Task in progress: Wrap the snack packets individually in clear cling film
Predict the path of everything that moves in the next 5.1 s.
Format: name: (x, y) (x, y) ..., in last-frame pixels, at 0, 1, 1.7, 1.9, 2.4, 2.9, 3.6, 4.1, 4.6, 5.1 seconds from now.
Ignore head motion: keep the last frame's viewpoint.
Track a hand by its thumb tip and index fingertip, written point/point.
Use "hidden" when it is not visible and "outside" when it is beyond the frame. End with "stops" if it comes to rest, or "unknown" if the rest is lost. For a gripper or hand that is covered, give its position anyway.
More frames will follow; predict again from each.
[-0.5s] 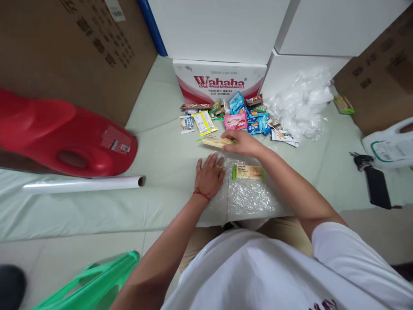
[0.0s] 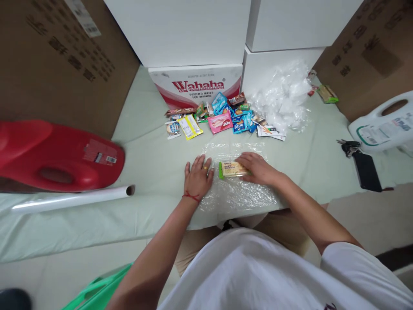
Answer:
green-edged cracker packet: (234, 169) (241, 164) (238, 170) (238, 170) (238, 170) (238, 170) (238, 170) (238, 170) (232, 172) (230, 176)
clear cling film sheet: (237, 182) (237, 182) (237, 182) (237, 177) (235, 175) (233, 165) (237, 162) (234, 163) (232, 171) (229, 175)
left hand: (212, 169)/(211, 159) (212, 169)/(212, 158) (210, 204)/(210, 183) (205, 222)/(213, 207) (199, 209)/(205, 208) (204, 163)/(203, 162) (238, 179)/(241, 168) (237, 178)/(241, 168) (229, 183)/(232, 174) (208, 165)/(205, 162)
right hand: (241, 177)/(234, 161) (239, 174)/(238, 161) (267, 209)/(259, 194) (274, 210)/(266, 204) (275, 195)/(273, 196) (263, 156)/(262, 157) (258, 151)/(257, 146) (233, 151)/(235, 150) (238, 173)/(236, 173) (241, 183)/(237, 184)

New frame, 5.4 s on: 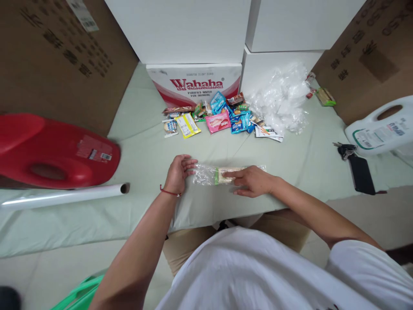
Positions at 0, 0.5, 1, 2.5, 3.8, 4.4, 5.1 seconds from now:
green-edged cracker packet: (227, 176) (231, 176) (234, 173) (233, 174) hidden (233, 172) (292, 169)
clear cling film sheet: (226, 175) (231, 175) (239, 172) (233, 173) hidden (232, 172) (291, 169)
left hand: (191, 155)/(193, 157) (206, 171)/(200, 172) (229, 174)/(230, 176) (230, 189)/(231, 168) (230, 176)/(232, 163) (213, 171)/(216, 163) (230, 175)/(225, 172)
right hand: (235, 193)/(238, 189) (239, 187)/(232, 182) (233, 184)/(230, 183) (232, 181)/(230, 172) (234, 181)/(228, 167) (235, 172)/(227, 167) (295, 172)/(294, 173)

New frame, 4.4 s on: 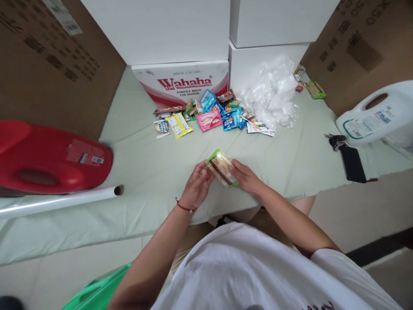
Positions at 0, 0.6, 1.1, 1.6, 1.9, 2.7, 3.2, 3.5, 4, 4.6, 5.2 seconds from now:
green-edged cracker packet: (223, 168) (279, 163) (306, 111) (301, 94) stops
clear cling film sheet: (223, 168) (279, 163) (306, 111) (301, 94) stops
clear cling film sheet: hidden hidden hidden hidden (271, 124) (244, 165) (232, 162) (232, 163) (229, 162) (229, 158) (226, 165)
left hand: (204, 168)/(208, 161) (222, 172)/(217, 169) (189, 187)/(191, 186) (185, 192)/(194, 191) (188, 194)/(195, 197) (239, 170)/(241, 167) (223, 163)/(223, 164) (218, 159)/(223, 158) (226, 162)/(223, 162) (214, 152)/(211, 156) (226, 160)/(222, 161)
right hand: (226, 168)/(219, 164) (286, 165)/(286, 166) (315, 117)/(319, 119) unknown

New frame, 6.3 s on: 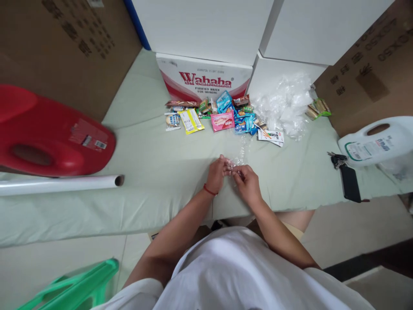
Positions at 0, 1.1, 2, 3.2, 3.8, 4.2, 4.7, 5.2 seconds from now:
clear cling film sheet: (235, 160) (241, 172) (240, 171) (238, 174) (231, 176) stops
pink wafer packet: (223, 121) (223, 121) (223, 121) (223, 121) (223, 121) (223, 121) (219, 121) (197, 114)
left hand: (226, 156)/(229, 165) (217, 189)/(209, 191) (209, 153)/(208, 164) (220, 166)/(219, 151) (220, 166)/(219, 152) (212, 166)/(211, 151) stops
right hand: (233, 173)/(231, 172) (274, 172)/(274, 176) (263, 151)/(264, 157) (259, 152)/(259, 146) (247, 196)/(240, 182) (288, 173)/(286, 169) (223, 123)/(224, 108) (195, 114)/(199, 118)

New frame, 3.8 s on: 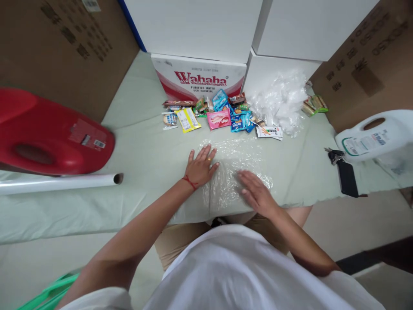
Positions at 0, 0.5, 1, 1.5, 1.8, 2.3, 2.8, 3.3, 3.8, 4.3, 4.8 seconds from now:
pink wafer packet: (219, 118) (219, 118) (216, 118) (194, 112) (185, 115) (186, 118) (230, 157) (228, 160) (226, 160) (226, 163) (230, 163)
yellow and white snack packet: (188, 120) (188, 120) (188, 120) (188, 120) (182, 125) (177, 117) (219, 160) (217, 162) (216, 163) (217, 166) (217, 168)
left hand: (217, 163)/(216, 149) (210, 163)/(208, 149) (210, 164)/(208, 150) (209, 163)/(207, 150) (209, 163)/(208, 150) (209, 163)/(208, 150) (209, 163)/(208, 149) (209, 163)/(207, 150) (209, 163)/(208, 150) (210, 163)/(208, 149) (196, 170)/(193, 152)
right hand: (243, 191)/(236, 177) (284, 169)/(283, 164) (220, 121)/(220, 105) (192, 112)/(197, 116) (180, 114)/(193, 109) (187, 128)/(191, 111) (234, 166)/(221, 150) (229, 169)/(223, 152) (228, 168)/(221, 152) (227, 172)/(221, 156) (261, 177)/(256, 169)

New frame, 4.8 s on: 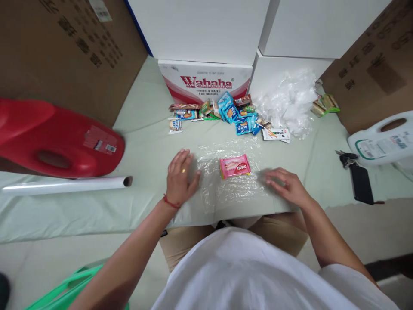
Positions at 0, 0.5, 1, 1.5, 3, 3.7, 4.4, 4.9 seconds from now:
clear cling film sheet: (232, 176) (234, 176) (233, 174) (234, 168) (239, 162) (232, 169) (231, 168) (236, 165)
left hand: (201, 174)/(199, 156) (210, 218)/(214, 213) (213, 221)/(215, 207) (204, 193)/(206, 191) (220, 172)/(210, 149) (200, 167)/(198, 161) (195, 175)/(193, 162) (216, 194)/(220, 179)
right hand: (267, 183)/(262, 174) (269, 194)/(264, 194) (272, 186)/(269, 188) (271, 168)/(270, 170) (266, 163)/(265, 164) (265, 163)/(263, 165) (262, 158)/(261, 160) (262, 156)/(261, 158)

